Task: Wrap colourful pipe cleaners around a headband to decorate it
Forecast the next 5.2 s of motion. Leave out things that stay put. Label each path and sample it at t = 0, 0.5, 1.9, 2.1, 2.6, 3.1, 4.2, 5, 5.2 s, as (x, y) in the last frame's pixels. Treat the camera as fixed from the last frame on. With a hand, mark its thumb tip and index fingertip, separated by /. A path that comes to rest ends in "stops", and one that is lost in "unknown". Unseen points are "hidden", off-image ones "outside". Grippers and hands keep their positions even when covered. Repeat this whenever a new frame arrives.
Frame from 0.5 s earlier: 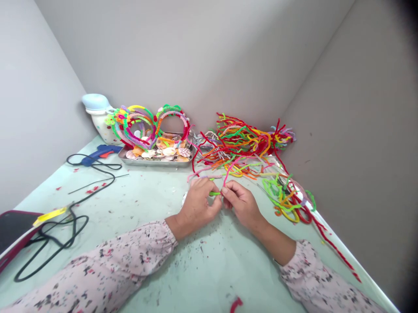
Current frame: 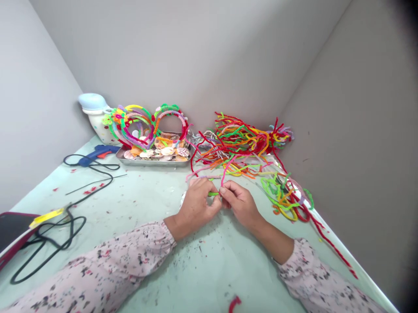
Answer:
left hand: (217, 195)/(216, 198) (218, 196)/(217, 198) (213, 193)/(216, 193) (213, 193)/(216, 193) (213, 191)/(216, 192) stops
right hand: (221, 189)/(222, 196) (222, 189)/(222, 196) (222, 192)/(219, 189) (220, 192)/(218, 187) (221, 190)/(218, 186) (222, 189)/(218, 185) (223, 189)/(220, 187) (223, 189)/(220, 188) (224, 188)/(221, 193)

